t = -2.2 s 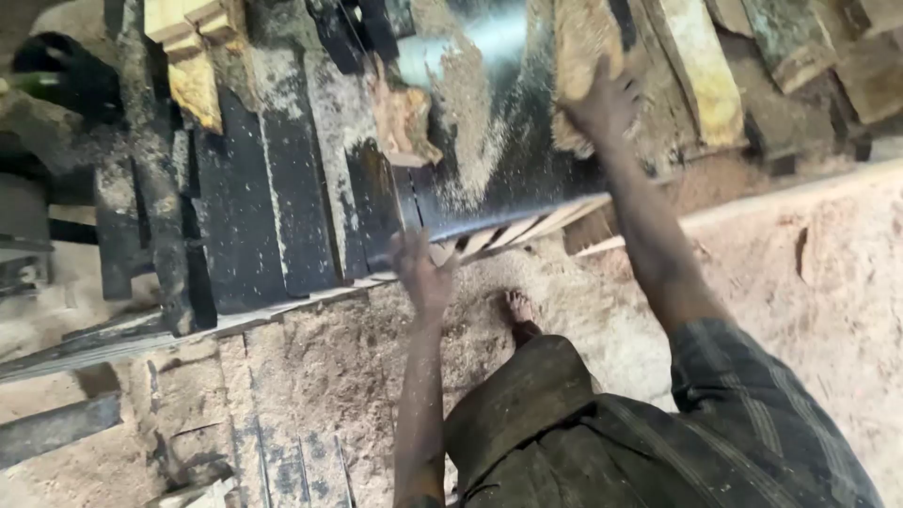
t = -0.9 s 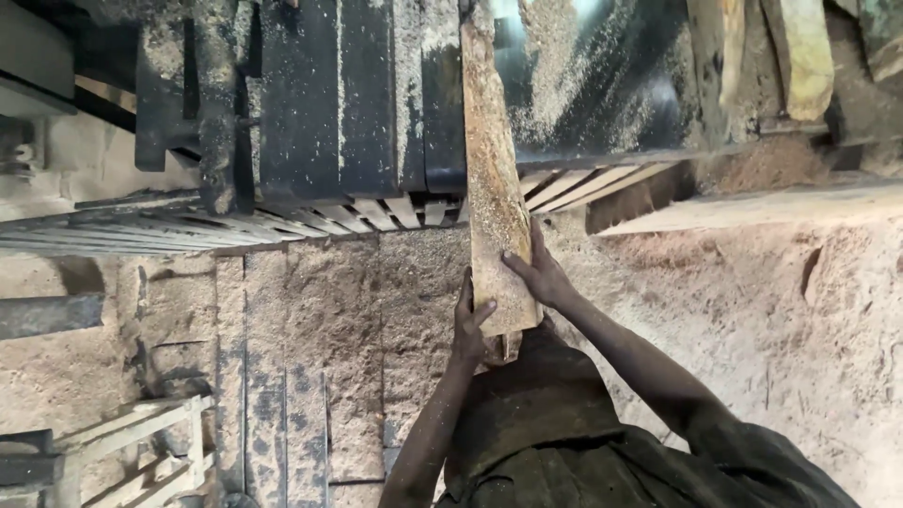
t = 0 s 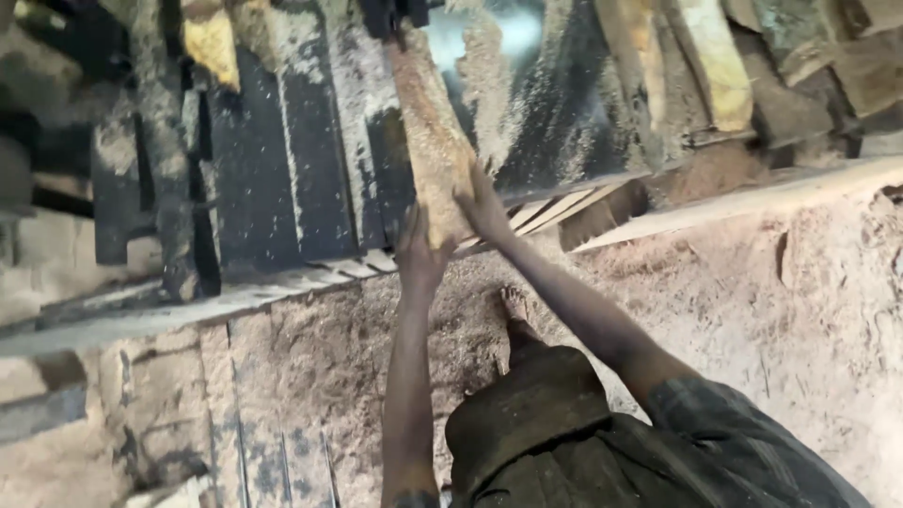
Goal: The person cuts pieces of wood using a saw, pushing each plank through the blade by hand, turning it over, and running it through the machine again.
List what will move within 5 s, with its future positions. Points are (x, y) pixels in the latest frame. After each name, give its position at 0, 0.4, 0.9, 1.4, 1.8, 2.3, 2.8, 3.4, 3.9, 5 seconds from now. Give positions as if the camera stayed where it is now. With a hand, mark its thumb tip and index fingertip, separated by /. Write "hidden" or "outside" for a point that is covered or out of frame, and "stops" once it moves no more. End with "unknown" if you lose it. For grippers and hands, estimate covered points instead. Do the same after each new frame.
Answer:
wide tan wood slab: (432, 138) (429, 149) (430, 92) (431, 77) (431, 77) hidden hidden hidden hidden hidden
orange-brown bark-edged plank: (635, 68) (635, 68) (635, 68) (635, 31) (580, 143) (490, 264) (455, 242) (436, 186) (429, 160) (420, 46)
left hand: (455, 236)/(422, 207) (434, 260)/(420, 236) (415, 153)/(412, 127) (453, 223)/(428, 187) (560, 278)/(533, 249) (533, 468)/(518, 436) (510, 431)/(494, 403) (478, 324)/(473, 306) (475, 304)/(425, 273) (447, 138)/(392, 93)
right hand: (456, 188)/(476, 159) (458, 204)/(472, 179) (448, 98)/(464, 75) (614, 71)/(646, 44) (571, 193)/(597, 156) (524, 423)/(527, 347) (493, 372)/(496, 294) (459, 258)/(459, 190) (453, 297)/(470, 248) (438, 108)/(452, 54)

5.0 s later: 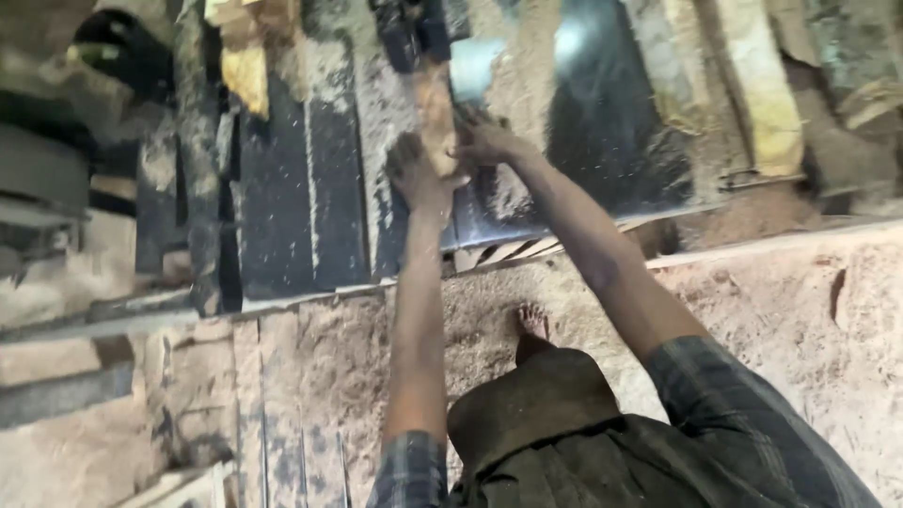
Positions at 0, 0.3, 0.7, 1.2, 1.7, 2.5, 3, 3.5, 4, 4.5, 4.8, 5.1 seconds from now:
orange-brown bark-edged plank: (435, 113) (426, 152) (426, 152) hidden hidden hidden hidden hidden hidden hidden hidden hidden
pale tapered plank: (669, 63) (643, 66) (601, 129) (543, 279) (490, 260) (435, 220) (435, 191) (423, 164) (441, 117) (445, 177) stops
thin pale splintered plank: hidden hidden hidden hidden hidden hidden hidden hidden (823, 80) (774, 71) (724, 78) (586, 196)
left hand: (467, 183)/(412, 141) (464, 298)/(409, 260) (548, 329)/(514, 291) (563, 499)/(532, 426) (522, 452)/(517, 410) (505, 414)/(453, 375) (492, 372)/(443, 332) (469, 322)/(421, 277) (458, 208)/(417, 160) (476, 311)/(417, 280) (494, 295)/(439, 260) (535, 306)/(512, 284)
right hand: (460, 148)/(474, 94) (602, 91)/(647, 47) (579, 176)/(611, 153) (531, 485)/(562, 393) (479, 433)/(519, 352) (457, 383)/(483, 301) (444, 337)/(475, 258) (426, 280)/(458, 202) (411, 152)/(449, 89) (721, 128)/(814, 68) (668, 134)/(722, 83) (552, 312)/(578, 264)

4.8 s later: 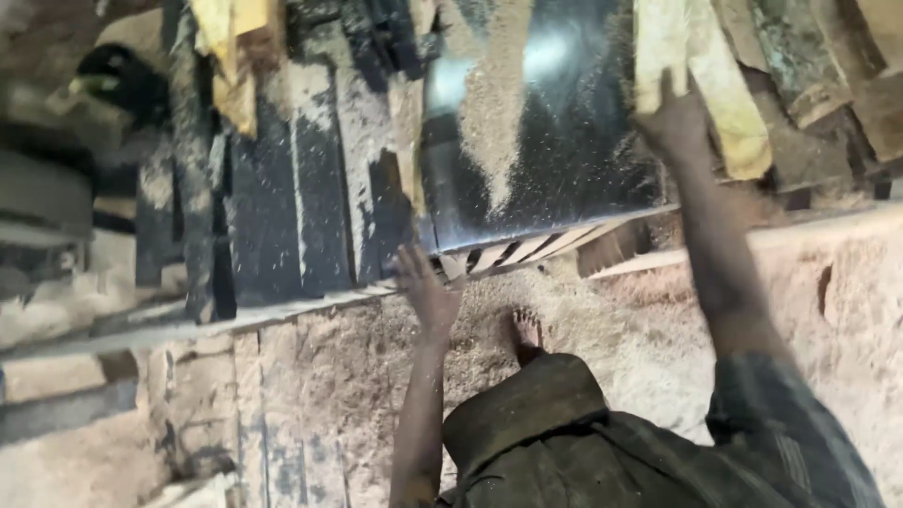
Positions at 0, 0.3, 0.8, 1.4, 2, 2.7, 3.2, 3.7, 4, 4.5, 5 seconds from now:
thin pale splintered plank: (660, 51) (539, 162) (471, 288) (415, 254) (400, 194) (399, 177) (398, 139) (383, 106) (379, 142) (379, 142) hidden
pale yellow-tipped plank: (727, 92) (727, 92) (727, 92) (727, 92) (727, 92) (727, 92) (727, 92) (727, 92) (675, 76) (569, 140) (456, 277)
left hand: (467, 272)/(414, 239) (507, 281)/(488, 264) (488, 411)/(513, 406) (492, 417)/(457, 375) (455, 363)/(437, 321) (457, 322)/(415, 296) (444, 275)/(402, 239) (414, 189)/(376, 157) (415, 282)/(378, 257) (496, 299)/(487, 282) (468, 380)/(489, 371)
right hand: (629, 117)/(674, 65) (526, 289)/(549, 242) (471, 398)/(497, 324) (435, 344)/(446, 267) (404, 273)/(434, 217) (409, 292)/(441, 251) (399, 234)/(430, 199) (382, 152)/(407, 126) (603, 109)/(653, 63) (546, 212)/(584, 183) (453, 348)/(491, 290)

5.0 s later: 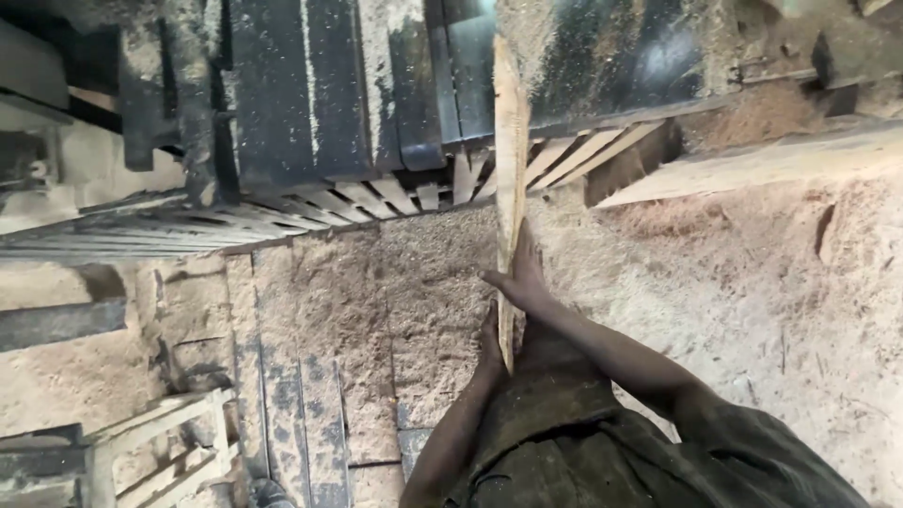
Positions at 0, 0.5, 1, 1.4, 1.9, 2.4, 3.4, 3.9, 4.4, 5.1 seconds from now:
pale yellow-tipped plank: (511, 190) (432, 133) (424, 59) (422, 58) (422, 24) (448, 7) hidden hidden hidden hidden
wide green-faced plank: hidden (739, 18) (739, 18) (739, 18) (739, 18) (739, 18) (529, 199) (461, 234) (463, 206) (445, 138)
left hand: (493, 304)/(511, 298) (488, 273)/(448, 238) (469, 226)/(434, 186) (473, 218)/(423, 179) (464, 189)/(421, 146) (469, 115)/(411, 91) (545, 369)/(551, 335) (508, 416)/(499, 370) (500, 389)/(510, 358) (496, 311)/(447, 255)
right hand: (485, 270)/(530, 215) (422, 192)/(471, 135) (421, 142)/(465, 95) (419, 183)/(454, 135) (422, 146)/(458, 110) (472, 75)/(498, 18) (529, 334)/(552, 270) (471, 396)/(497, 311) (461, 362)/(493, 274) (452, 280)/(478, 213)

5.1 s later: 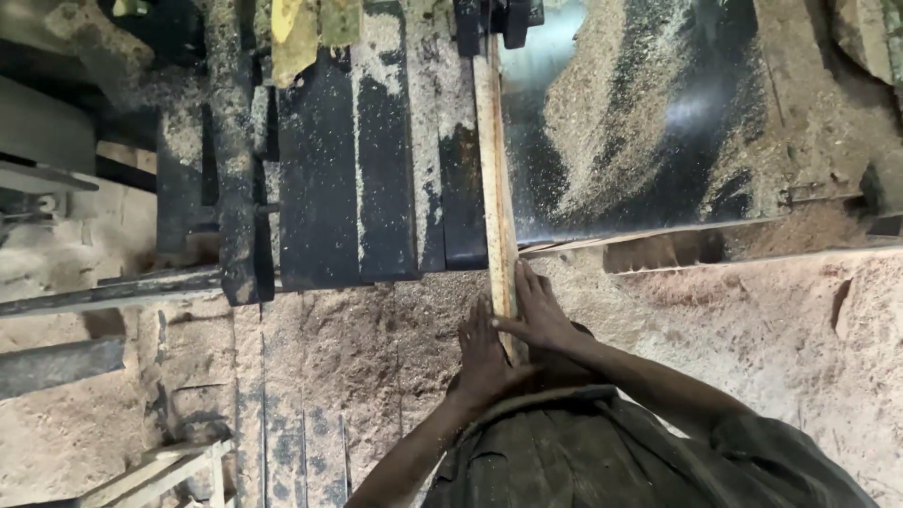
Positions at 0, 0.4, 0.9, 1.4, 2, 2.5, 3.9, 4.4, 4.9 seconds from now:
wide green-faced plank: (497, 190) (499, 160) (495, 131) (496, 115) hidden hidden hidden hidden hidden
narrow tan plank: hidden (752, 1) (752, 1) (745, 86) (578, 246) (516, 246) (503, 112) (499, 129) (496, 120)
left hand: (538, 363)/(491, 303) (517, 288)/(474, 233) (514, 209)/(464, 155) (529, 280)/(490, 233) (573, 405)/(564, 373) (532, 441)/(523, 395) (524, 221)/(484, 158) (511, 230)/(470, 173) (500, 223)/(459, 179)
right hand: (495, 329)/(522, 262) (507, 289)/(517, 228) (488, 207)/(502, 150) (712, 118)/(733, 86) (549, 373)/(595, 315) (509, 409)/(547, 336) (487, 168)/(522, 139) (605, 133)/(662, 79) (879, 112)/outside

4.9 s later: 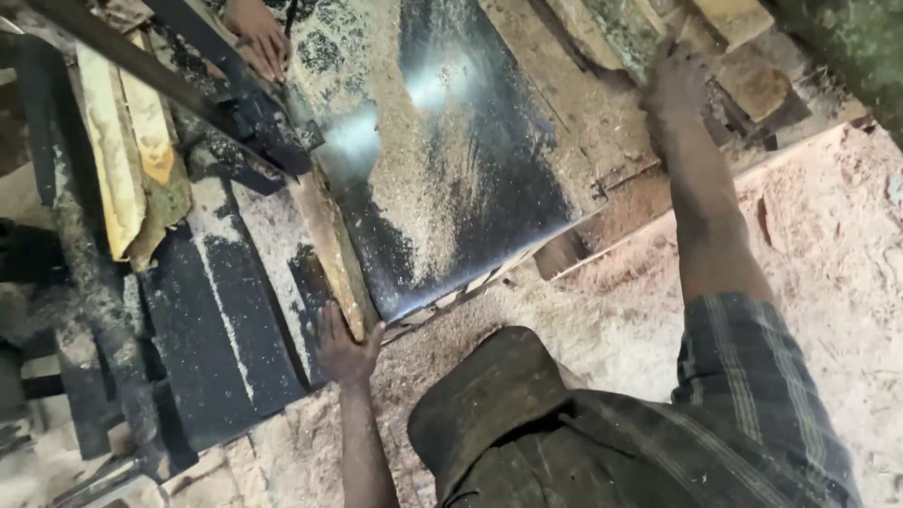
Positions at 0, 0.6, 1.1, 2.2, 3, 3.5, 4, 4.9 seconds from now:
narrow tan plank: (333, 247) (315, 224) hidden hidden hidden hidden hidden hidden
long green-stained plank: (631, 40) (497, 230) (465, 357) (358, 325) (328, 278) (334, 273) (334, 277) hidden
light brown wood strip: hidden hidden hidden hidden (493, 75) (493, 75) (546, 63) (438, 278)
left hand: (381, 325)/(329, 306) (475, 373)/(453, 347) outside/(506, 490) (459, 493)/(407, 444) (400, 390)/(352, 353) (390, 353)/(341, 320) (383, 352)/(335, 316) (461, 352)/(456, 328)
right hand: (636, 94)/(673, 45) (521, 376)/(532, 328) (478, 443)/(490, 368) (365, 346)/(379, 310) (389, 367)/(375, 316) (369, 334)/(353, 288) (563, 103)/(596, 81) (470, 394)/(490, 372)

